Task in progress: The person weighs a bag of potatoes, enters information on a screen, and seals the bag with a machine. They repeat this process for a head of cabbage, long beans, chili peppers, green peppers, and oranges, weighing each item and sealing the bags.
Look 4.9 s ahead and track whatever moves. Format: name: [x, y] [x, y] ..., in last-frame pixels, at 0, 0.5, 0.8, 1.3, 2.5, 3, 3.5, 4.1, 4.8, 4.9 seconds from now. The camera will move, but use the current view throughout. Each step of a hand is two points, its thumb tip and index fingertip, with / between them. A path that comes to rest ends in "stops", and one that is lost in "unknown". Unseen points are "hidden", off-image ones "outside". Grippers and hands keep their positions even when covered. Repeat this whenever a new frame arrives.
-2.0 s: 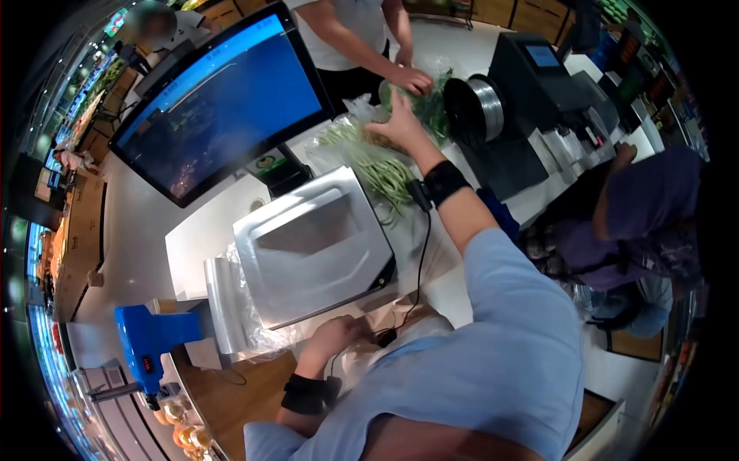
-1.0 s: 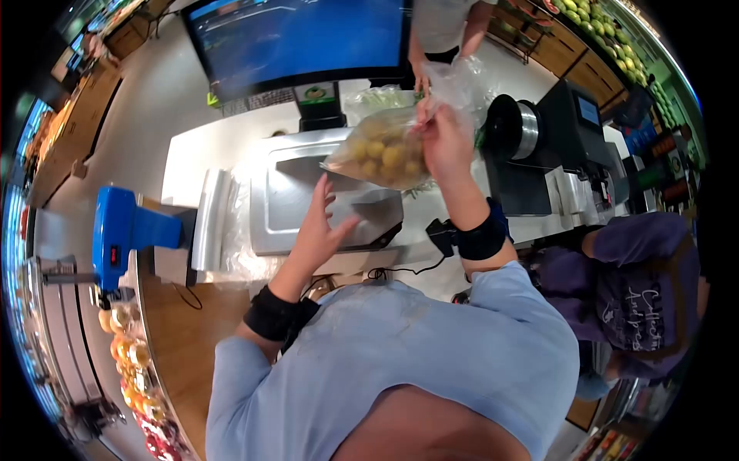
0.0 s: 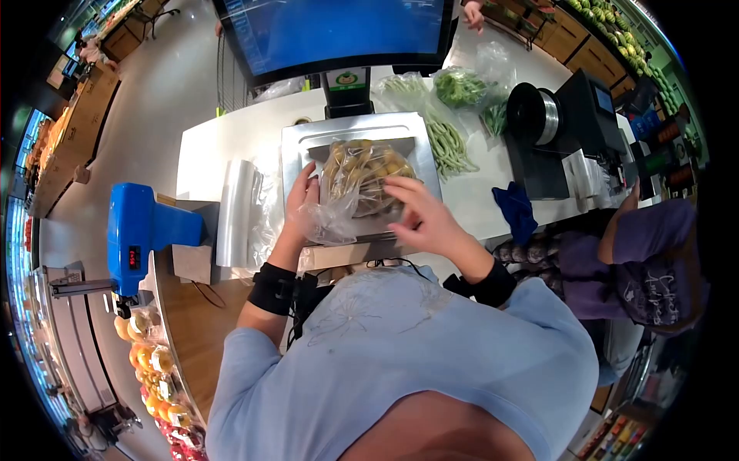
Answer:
clear bag of small potatoes: [365, 176] [369, 178] [369, 178] [369, 178] [369, 178] [385, 182] [384, 175] [379, 176] [414, 184] [414, 184]
white printed price label: hidden hidden hidden hidden hidden hidden [434, 229] [435, 234] [425, 176] [420, 177]
left hand: [315, 178]/[313, 163] [258, 96]/[255, 86] [267, 64]/[263, 54] [298, 44]/[298, 30] [303, 234]/[276, 194] [352, 193]/[336, 157] [341, 140]/[357, 127] [313, 120]/[330, 133] [323, 126]/[352, 141] [322, 129]/[350, 145]
right hand: [396, 225]/[387, 193] [442, 233]/[450, 245] [450, 238]/[456, 250] [458, 248]/[463, 260] [471, 228]/[470, 229] [447, 233]/[452, 223] [431, 229]/[436, 221] [443, 226]/[444, 227] [421, 186]/[427, 164] [416, 190]/[423, 159]

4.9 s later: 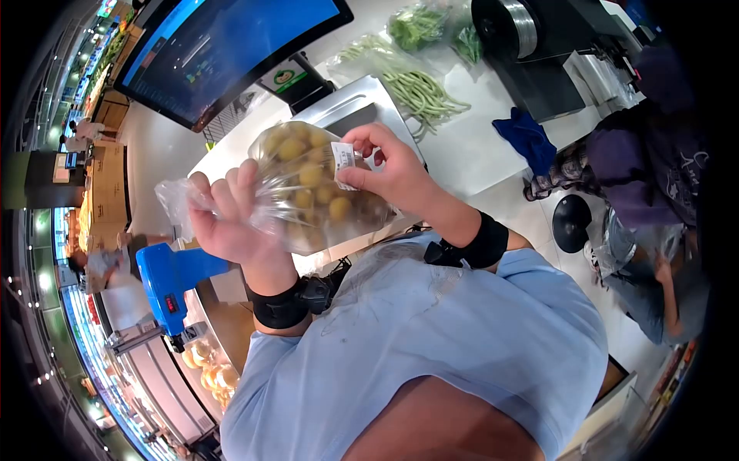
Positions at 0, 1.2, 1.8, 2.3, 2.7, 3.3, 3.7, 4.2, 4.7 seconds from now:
clear bag of small potatoes: [312, 184] [269, 329] [226, 341] [217, 342] [212, 344] [231, 340] [267, 291] [499, 121] [484, 97]
left hand: [191, 188]/[206, 196] [240, 347]/[198, 328] [180, 353]/[184, 356] [167, 344]/[168, 350] [166, 342]/[169, 347] [166, 347]/[164, 348] [186, 350]/[183, 331] [365, 87]/[352, 78] [434, 21]/[411, 13]
right hand: [340, 180]/[344, 140] [220, 341]/[226, 337] [196, 354]/[200, 348] [183, 338]/[188, 335] [188, 338]/[190, 335] [200, 344]/[202, 341] [223, 284]/[213, 279] [504, 91]/[495, 91] [488, 65]/[491, 68]

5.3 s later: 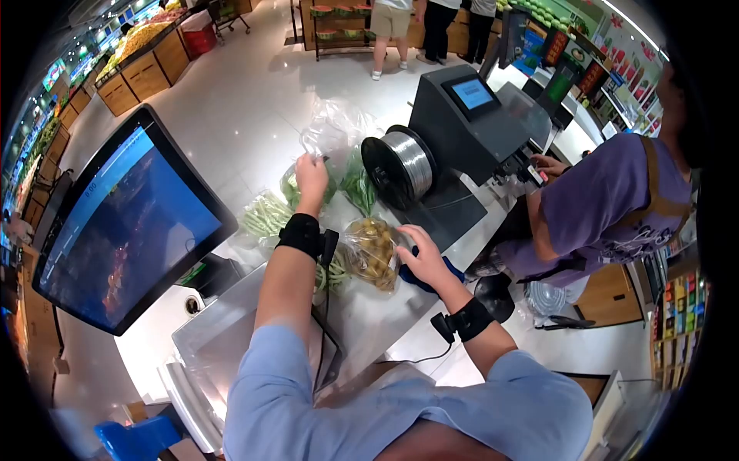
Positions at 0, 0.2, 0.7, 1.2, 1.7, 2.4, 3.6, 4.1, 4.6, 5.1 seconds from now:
clear bag with green cabbage: [309, 184] [322, 185] [301, 287] [252, 366] [260, 360] [258, 361] [258, 361] [256, 366] [256, 360] [252, 372]
white printed price label: hidden hidden hidden hidden hidden hidden [353, 370] [348, 370] [263, 367] [259, 350]
left hand: [320, 155]/[315, 151] [298, 159]/[303, 154] [201, 289]/[215, 275] [200, 380]/[201, 368] [193, 385]/[185, 365] [88, 326]/[75, 325] [198, 403]/[208, 385] [195, 403]/[196, 383] [177, 377]/[182, 360] [169, 381]/[173, 359]
right hand: [400, 247]/[401, 227] [393, 252]/[394, 234] [370, 294]/[344, 248] [242, 371]/[248, 336] [270, 362]/[273, 326] [341, 323]/[348, 300] [347, 371]/[348, 361] [350, 360]/[351, 358] [264, 367]/[265, 351] [258, 363]/[260, 339]

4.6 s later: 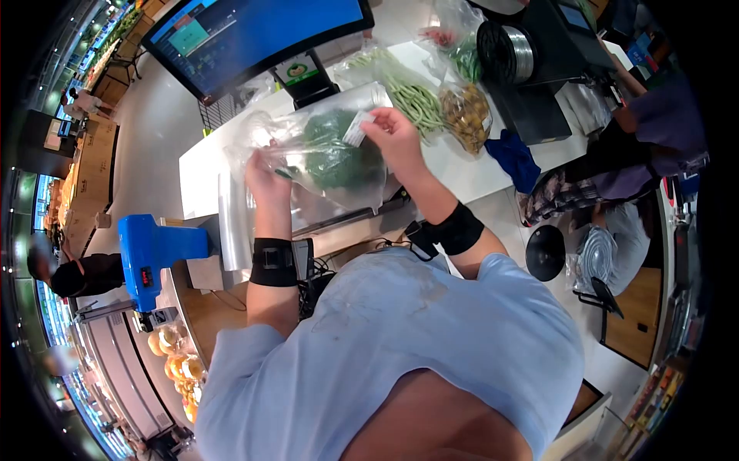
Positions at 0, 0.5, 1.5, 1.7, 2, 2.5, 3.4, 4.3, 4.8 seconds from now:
clear bag with green cabbage: [339, 151] [336, 151] [282, 152] [265, 219] [255, 280] [196, 326] [164, 332] [197, 307] [466, 75]
left hand: [253, 147]/[265, 136] [250, 135]/[261, 124] [233, 100]/[237, 89] [238, 140]/[233, 127] [203, 262]/[165, 242] [169, 328]/[160, 329] [132, 318]/[137, 327] [129, 295]/[138, 293] [349, 94]/[340, 92]
right hand: [362, 123]/[367, 115] [352, 129]/[361, 113] [282, 160]/[274, 101] [237, 214]/[224, 177] [206, 262]/[209, 270] [167, 333]/[172, 331] [155, 318]/[157, 316] [175, 289]/[183, 283] [507, 38]/[493, 40]

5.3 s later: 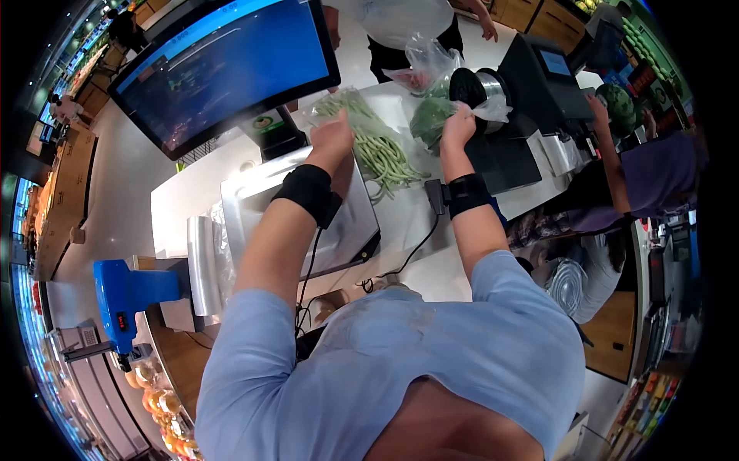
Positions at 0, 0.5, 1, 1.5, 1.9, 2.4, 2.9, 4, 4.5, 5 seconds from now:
clear bag with green cabbage: [434, 122] [431, 130] [416, 148] [413, 138] [410, 135] [410, 135] hidden hidden hidden hidden
clear bag of long beans: [373, 150] [386, 151] [393, 173] [368, 232] [295, 216] [277, 208] [282, 208] [282, 208] [285, 205] [282, 211]
left hand: [350, 128]/[343, 115] [358, 94]/[359, 94] [371, 75]/[382, 77] [313, 110]/[328, 110] [195, 171]/[206, 165] [183, 192]/[181, 177] [177, 141]/[160, 135] [202, 201]/[185, 196] [212, 193]/[222, 189] [198, 188]/[213, 192]
right hand: [465, 101]/[455, 100] [447, 124]/[453, 121] [423, 172]/[440, 160] [422, 174]/[419, 175] [285, 264]/[278, 239] [367, 231]/[368, 226] [413, 231]/[415, 240] [399, 250]/[401, 244] [375, 250]/[378, 244] [381, 249]/[384, 250]

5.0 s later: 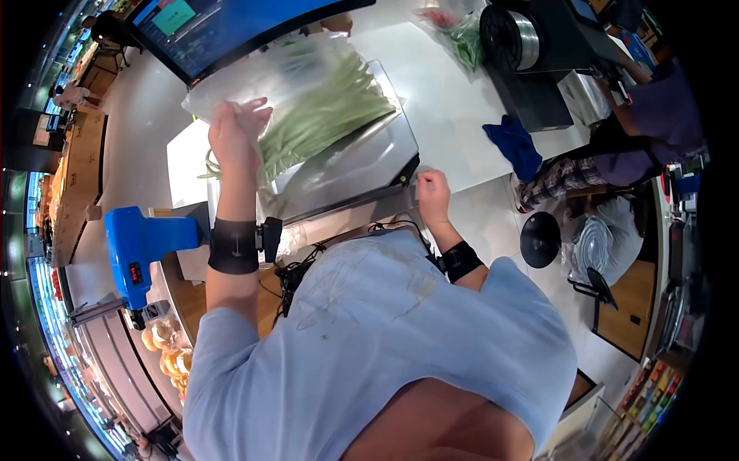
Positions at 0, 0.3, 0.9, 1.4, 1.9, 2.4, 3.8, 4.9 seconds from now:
clear bag of long beans: [318, 123] [313, 120] [287, 103] [270, 174] [216, 228] [254, 253] [193, 342] [158, 316]
white printed price label: [417, 184] [417, 143] [309, 138] [299, 196] hidden hidden hidden hidden
left hand: [224, 100]/[240, 104] [210, 91]/[227, 93] [158, 122]/[185, 115] [166, 126]/[195, 121] [156, 297]/[121, 233] [159, 268]/[151, 236] [161, 345]/[159, 353] [127, 320]/[129, 324]
right hand: [420, 175]/[423, 175] [412, 142]/[419, 135] [300, 155]/[319, 111] [275, 133]/[345, 20] [192, 171]/[180, 170] [126, 226]/[134, 239] [165, 333]/[160, 321] [149, 315]/[149, 315]

